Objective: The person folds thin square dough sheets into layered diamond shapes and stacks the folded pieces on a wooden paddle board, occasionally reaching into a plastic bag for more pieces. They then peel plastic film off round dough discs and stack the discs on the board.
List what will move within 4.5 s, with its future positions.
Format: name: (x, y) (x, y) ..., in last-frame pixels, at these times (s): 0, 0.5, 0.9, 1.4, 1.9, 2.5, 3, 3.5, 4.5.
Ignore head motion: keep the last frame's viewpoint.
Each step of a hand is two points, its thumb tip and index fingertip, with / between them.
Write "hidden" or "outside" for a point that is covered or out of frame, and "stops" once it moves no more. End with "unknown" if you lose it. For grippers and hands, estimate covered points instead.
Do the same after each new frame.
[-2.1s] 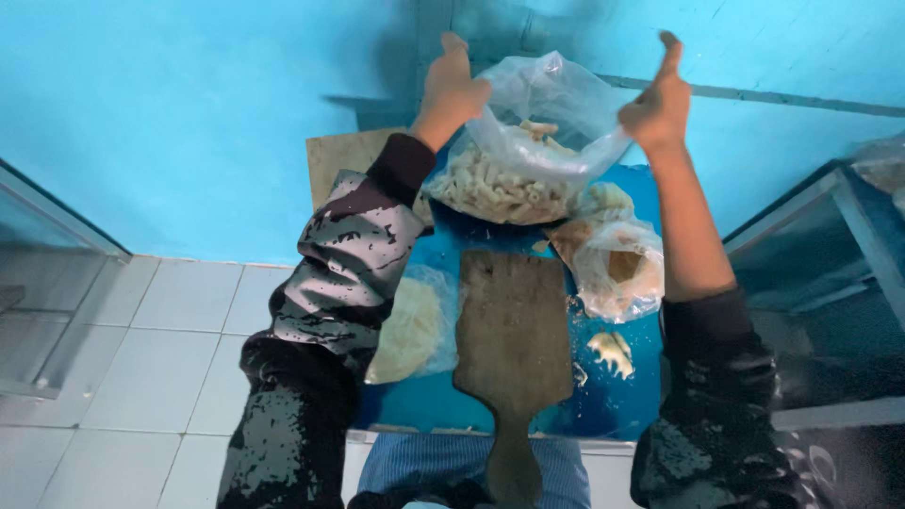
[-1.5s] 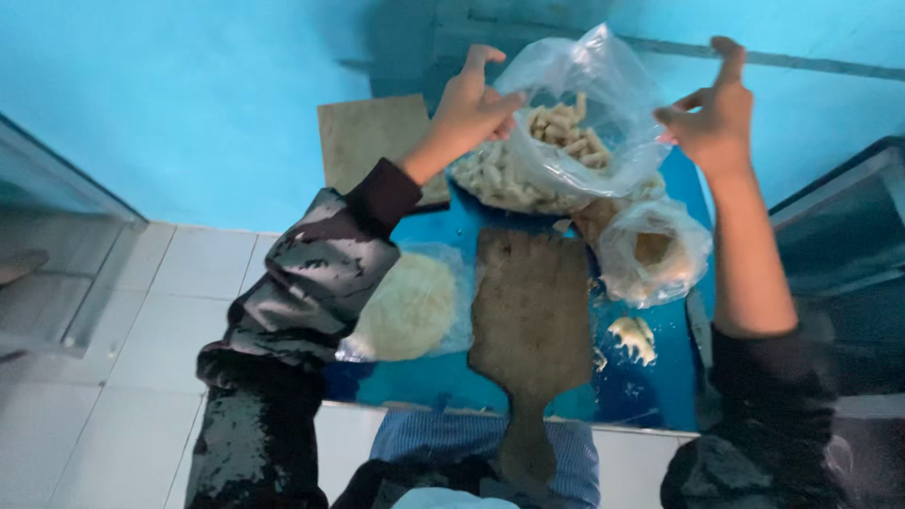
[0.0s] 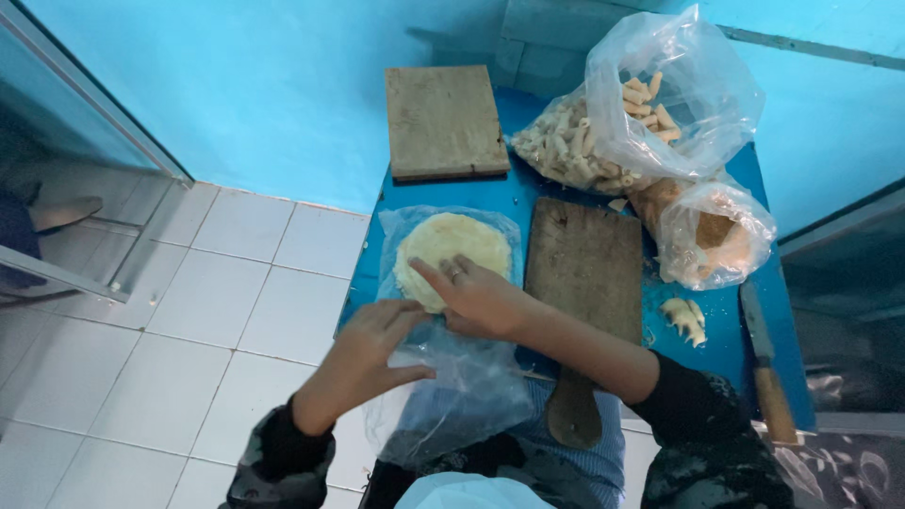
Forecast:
flat clear plastic wrapping: (447, 339) (453, 326) (451, 326) (454, 328) (457, 328) (457, 320) (466, 316) (455, 317) (453, 312)
stack of round dough wrappers: (452, 259) (456, 257) (459, 257) (458, 256) (458, 256) (471, 244) (554, 183) (585, 281) (582, 288)
left hand: (429, 371)/(425, 317) (414, 366)/(420, 356) (412, 365)/(417, 358) (417, 369)/(425, 357) (421, 370)/(430, 358) (423, 370)/(429, 358) (420, 364)/(427, 351) (428, 383)/(419, 353) (450, 199)/(446, 198)
right hand: (449, 313)/(413, 255) (441, 315)/(423, 241) (445, 292)/(424, 246) (449, 310)/(411, 260) (452, 310)/(413, 264) (496, 237)/(488, 187) (604, 152)/(635, 104) (592, 318)/(572, 272) (483, 273)/(465, 255)

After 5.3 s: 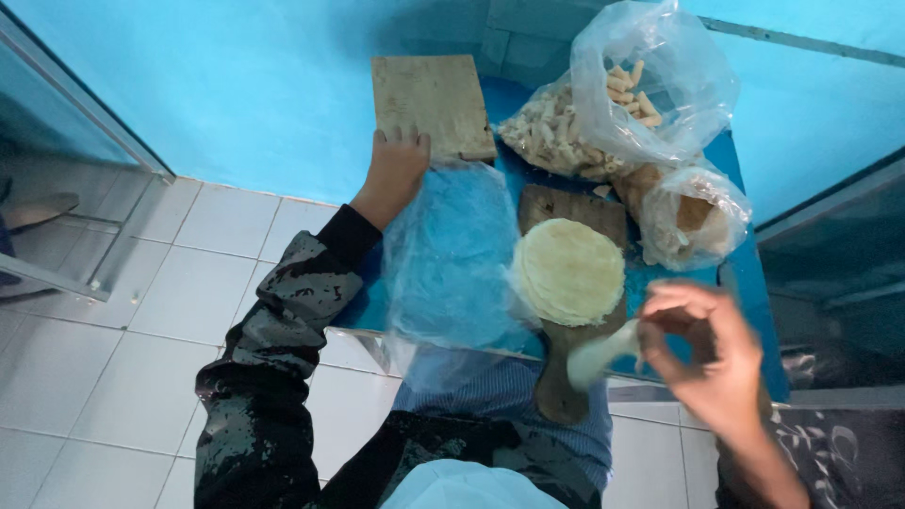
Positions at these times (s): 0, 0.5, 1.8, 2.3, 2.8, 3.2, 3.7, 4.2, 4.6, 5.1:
stack of round dough wrappers: (568, 271) (568, 271) (560, 264) (687, 276) (736, 403) (726, 429) (728, 434) (727, 428) (717, 426) (710, 426)
thin round dough wrapper: (601, 355) (640, 317) (489, 254) (577, 259) (561, 281) (559, 276) (564, 268) (555, 262) (553, 262) (550, 257)
left hand: (411, 159)/(416, 149) (572, 277)/(577, 245) (476, 217)/(476, 217) (567, 234)/(571, 229) (545, 242)/(541, 232) (561, 234)/(566, 227) (523, 243)/(526, 220) (512, 222)/(513, 208) (539, 214)/(530, 205) (545, 204)/(542, 205)
right hand: (643, 331)/(661, 294) (665, 299)/(686, 244) (539, 312)/(541, 259) (737, 285)/(801, 277) (793, 434)/(869, 444) (776, 458)/(863, 467) (777, 464)/(856, 478) (774, 459)/(848, 470) (766, 456)/(836, 460) (754, 454)/(822, 463)

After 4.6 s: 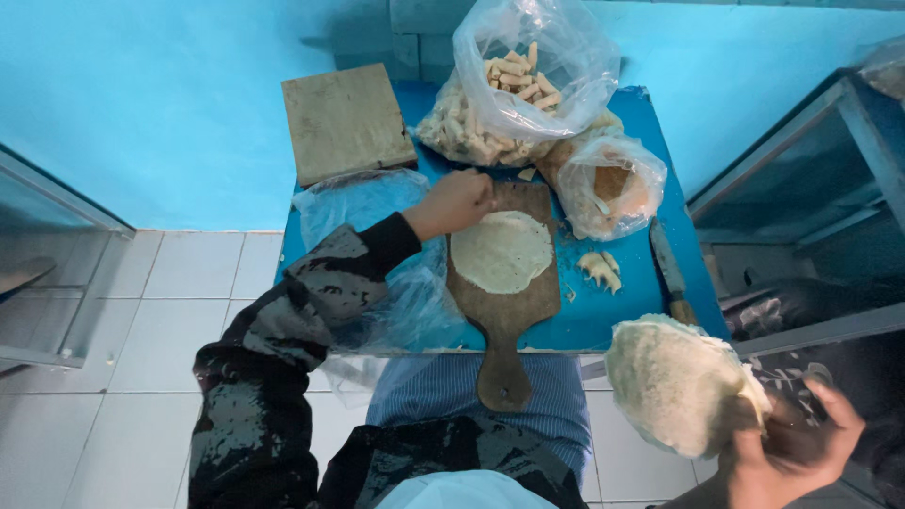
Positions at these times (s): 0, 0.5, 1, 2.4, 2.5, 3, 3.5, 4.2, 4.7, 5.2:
stack of round dough wrappers: (682, 385) (674, 386) (664, 356) (511, 195) (507, 196) (489, 203) (509, 235) (439, 172) (399, 230) (399, 230)
thin round dough wrapper: (501, 252) (500, 247) (480, 261) stops
thin round dough wrapper: hidden hidden hidden hidden hidden (518, 229) (513, 268) (597, 253) (559, 302) (531, 238)
left hand: (492, 206)/(482, 200) (498, 196)/(495, 197) (502, 250)/(503, 227) (491, 232)/(513, 221) (495, 232)/(515, 225) (461, 202)/(489, 202) (475, 225)/(499, 225) (390, 157)/(418, 153) (462, 200)/(454, 173) (537, 204)/(536, 196)
right hand: (738, 405)/(803, 397) (726, 405)/(790, 402) (714, 367)/(783, 361) (495, 245)/(531, 209) (500, 242)/(540, 203) (564, 238)/(591, 208) (536, 244)/(565, 211) (652, 252)/(670, 203) (645, 288)/(623, 213) (600, 231)/(618, 170)

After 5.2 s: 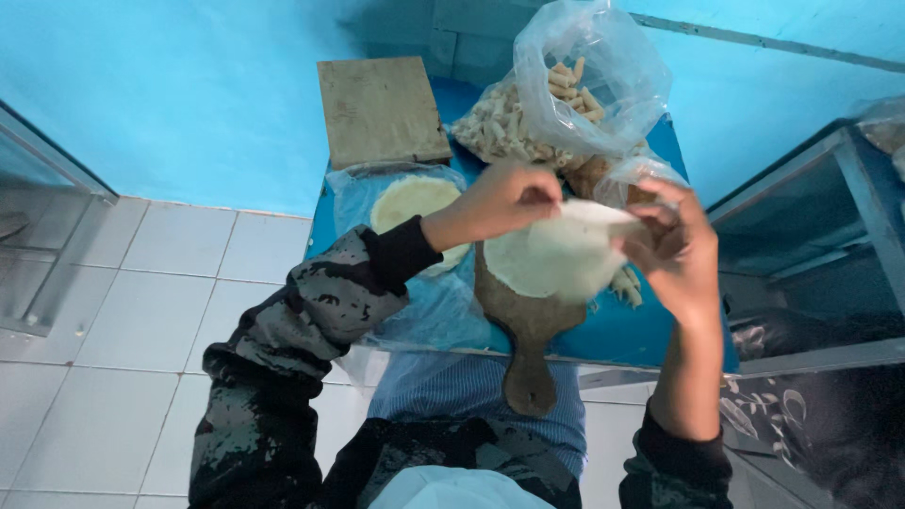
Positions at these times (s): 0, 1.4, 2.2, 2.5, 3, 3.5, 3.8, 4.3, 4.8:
thin round dough wrapper: (577, 247) (540, 242) stops
thin round dough wrapper: hidden hidden (425, 229) (425, 229) (422, 222) (426, 221) (425, 215) (397, 188) (309, 142)
left hand: (558, 214)/(556, 206) (452, 269)/(448, 242) (440, 246)/(439, 238) (442, 243)/(438, 235) (418, 202)/(407, 201) (433, 233)/(425, 214) (427, 205)/(421, 199) (375, 152)/(372, 159) (255, 100)/(266, 97)
right hand: (614, 247)/(640, 190) (513, 239)/(506, 223) (472, 256)/(453, 233) (469, 260)/(448, 237) (468, 262)/(445, 231) (469, 259)/(452, 218) (468, 262)/(442, 220) (470, 260)/(442, 222) (463, 261)/(435, 221)

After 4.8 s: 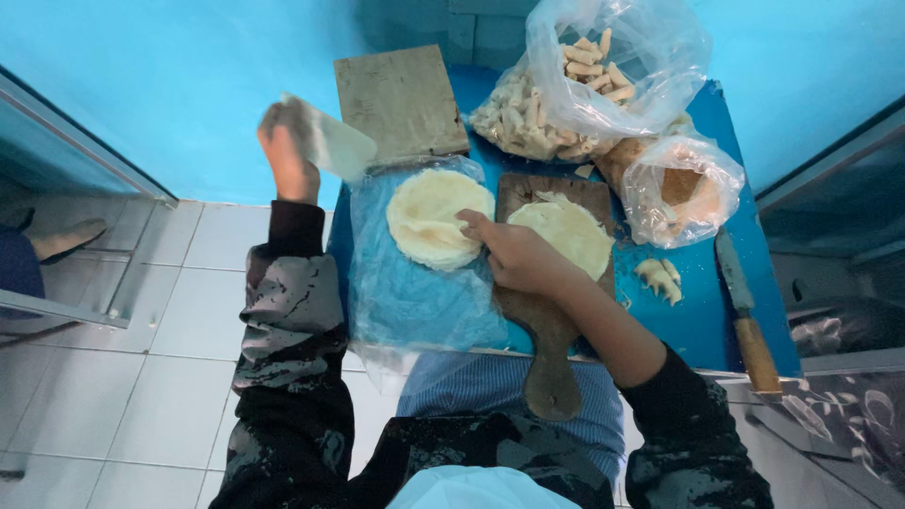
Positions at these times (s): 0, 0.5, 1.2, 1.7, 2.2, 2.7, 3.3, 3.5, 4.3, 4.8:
thin round dough wrapper: (331, 141) (538, 259) (558, 230) (556, 229) (552, 248) (557, 240) (557, 240) (557, 240) hidden hidden
thin round dough wrapper: hidden hidden hidden hidden hidden (441, 214) (410, 104) (484, 137) (570, 259) (556, 242)
left hand: (282, 102)/(293, 99) (520, 215)/(535, 197) (518, 256)/(524, 254) (527, 254)/(529, 250) (514, 246)/(513, 233) (453, 207)/(448, 196) (384, 72)/(387, 65) (478, 148)/(475, 120) (543, 225)/(546, 222) (526, 242)/(528, 240)
right hand: (491, 254)/(460, 214) (554, 240)/(553, 157) (588, 260)/(570, 233) (580, 266)/(568, 230) (574, 258)/(558, 231) (499, 276)/(472, 251) (489, 279)/(473, 253) (522, 235)/(539, 188) (592, 245)/(592, 200) (590, 257)/(573, 230)

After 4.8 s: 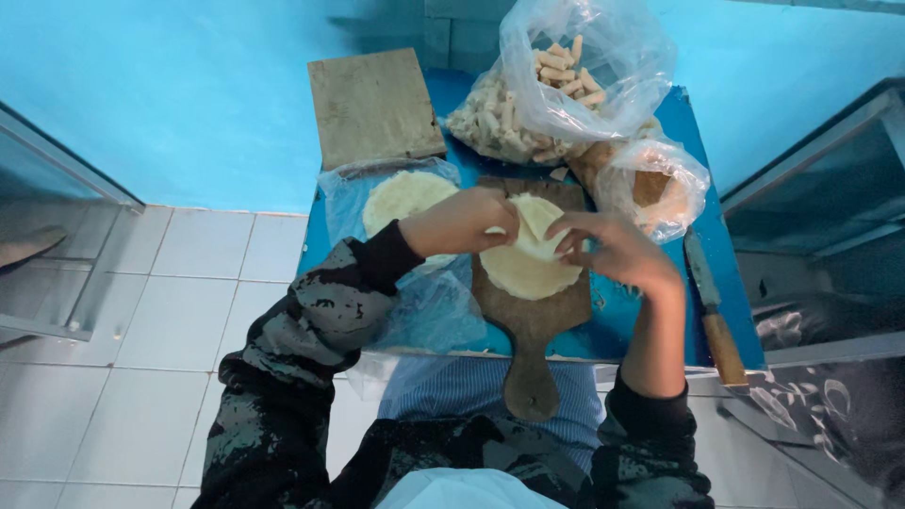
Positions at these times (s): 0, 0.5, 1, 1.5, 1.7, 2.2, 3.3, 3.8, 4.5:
thin round dough wrapper: hidden hidden hidden hidden hidden hidden (426, 216) (403, 200) (415, 209)
left hand: (505, 245)/(506, 242) (495, 267)/(491, 258) (516, 251)/(512, 237) (527, 291)/(526, 282) (528, 300)/(522, 286) (457, 240)/(446, 219) (430, 214)/(413, 212) (385, 181)/(366, 182) (435, 164)/(431, 166)
right hand: (567, 258)/(550, 232) (564, 245)/(553, 220) (554, 220)/(557, 190) (567, 231)/(575, 193) (570, 239)/(580, 184) (511, 238)/(510, 215) (465, 271)/(457, 241) (465, 269)/(458, 240) (450, 233)/(440, 200)

